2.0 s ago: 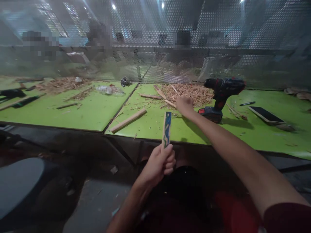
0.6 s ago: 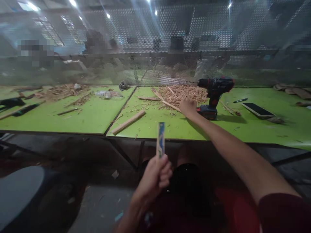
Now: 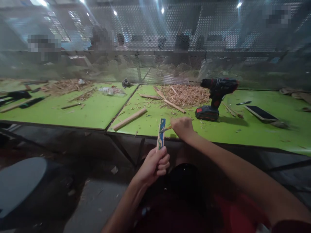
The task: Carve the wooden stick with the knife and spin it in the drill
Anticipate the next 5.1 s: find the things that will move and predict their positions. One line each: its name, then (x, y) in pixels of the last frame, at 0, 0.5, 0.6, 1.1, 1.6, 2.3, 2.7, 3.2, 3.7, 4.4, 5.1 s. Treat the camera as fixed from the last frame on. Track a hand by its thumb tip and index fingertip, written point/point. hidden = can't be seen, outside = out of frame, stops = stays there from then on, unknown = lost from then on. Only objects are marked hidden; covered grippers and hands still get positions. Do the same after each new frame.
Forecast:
flat wooden strip with blue pattern: (161, 136) (153, 140) (153, 138) (160, 145) (161, 149) (154, 150) (159, 153) (158, 151) (161, 159) (167, 166) (164, 158)
thin carving knife: (166, 129) (167, 121) (167, 119) (166, 120) (170, 135) (163, 125) (171, 130) (164, 136) (174, 137) (174, 138) (174, 139)
left hand: (167, 148)/(160, 157) (160, 154)/(153, 162) (159, 152)/(153, 160) (168, 163)/(160, 170) (168, 164)/(160, 171) (166, 167)/(155, 171) (165, 171)/(157, 177) (171, 175)/(159, 178) (161, 179)/(158, 182) (170, 189)/(163, 192) (173, 177)/(162, 182)

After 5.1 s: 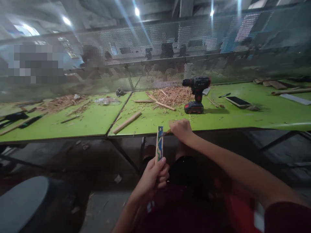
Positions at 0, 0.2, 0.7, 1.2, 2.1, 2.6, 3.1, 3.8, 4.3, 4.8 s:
flat wooden strip with blue pattern: (159, 146) (159, 145) (158, 141) (154, 121) (155, 102) (154, 103) (156, 105) (153, 105) stops
thin carving knife: (168, 132) (165, 127) (177, 120) (171, 113) (160, 100) (168, 96) (165, 98) (167, 97) (162, 99) (162, 99)
left hand: (167, 157)/(160, 165) (167, 158)/(159, 167) (163, 152)/(157, 159) (151, 126)/(149, 133) (150, 101)/(151, 101) (154, 94)/(158, 95) (158, 97)/(159, 99) (156, 97)/(157, 99) stops
right hand: (174, 125)/(172, 126) (173, 120)/(172, 122) (176, 125)/(178, 129) (177, 117)/(174, 114) (163, 102)/(161, 101) (170, 98)/(168, 97) (167, 100)/(163, 98) (172, 100)/(168, 97) (166, 101)/(162, 99) (167, 102)/(164, 100)

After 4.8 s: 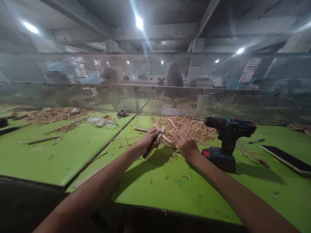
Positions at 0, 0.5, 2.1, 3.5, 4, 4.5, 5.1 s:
flat wooden strip with blue pattern: (154, 142) (152, 142) (149, 143) (138, 135) (139, 137) (140, 139) (142, 141)
thin carving knife: (169, 135) (179, 128) (177, 139) (169, 152) stops
round wooden stick: (170, 142) (170, 142) (170, 142) (172, 141) (172, 141) (174, 143) (177, 132)
left hand: (160, 131)/(160, 134) (159, 130)/(159, 133) (160, 137)/(157, 142) (148, 130)/(146, 133) (148, 130)/(147, 130) (148, 132)/(146, 124) (151, 132)/(149, 129)
right hand: (175, 141)/(171, 135) (186, 131)/(181, 128) (180, 140)/(174, 135) (177, 140)/(172, 138) (176, 144)/(173, 144) (182, 143)/(179, 138) (179, 133)/(179, 139)

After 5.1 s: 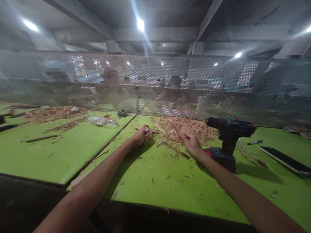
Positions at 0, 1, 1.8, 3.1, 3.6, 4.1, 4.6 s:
round wooden stick: (179, 132) (178, 134) (170, 138) (168, 116) (169, 119) stops
left hand: (152, 132)/(150, 129) (151, 134)/(150, 135) (161, 136)/(161, 135) (156, 116)/(157, 114) (159, 118)/(160, 117) stops
right hand: (180, 133)/(180, 139) (180, 141)/(179, 136) (176, 137)/(173, 139) (230, 140)/(224, 134) (223, 144)/(216, 140) stops

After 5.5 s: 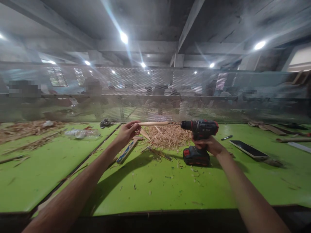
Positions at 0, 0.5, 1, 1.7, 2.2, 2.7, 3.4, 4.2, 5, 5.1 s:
left hand: (139, 125)/(141, 123) (138, 121)/(139, 119) (139, 120)/(140, 118) (140, 116)/(142, 115) (140, 119)/(142, 117) (140, 119)/(142, 117) (140, 120)/(142, 118) (141, 118)/(142, 117) stops

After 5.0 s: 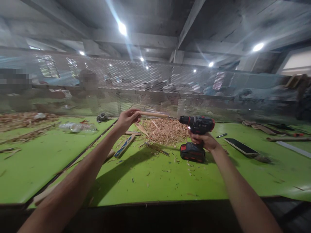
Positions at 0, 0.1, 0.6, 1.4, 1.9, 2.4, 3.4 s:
round wooden stick: (152, 115) (152, 113) (144, 111) (146, 115) (146, 115) (145, 114) (142, 113)
black and red cordless drill: (197, 137) (197, 136) (195, 136) (189, 139) stops
left hand: (140, 113)/(140, 112) (142, 113)/(143, 112) (134, 109)/(132, 113) (137, 103)/(140, 105) (138, 106)/(136, 111) (136, 105)/(135, 110) (134, 102)/(132, 108)
right hand: (192, 136)/(190, 134) (191, 135)/(190, 133) (189, 135)/(188, 132) (182, 139)/(181, 137) stops

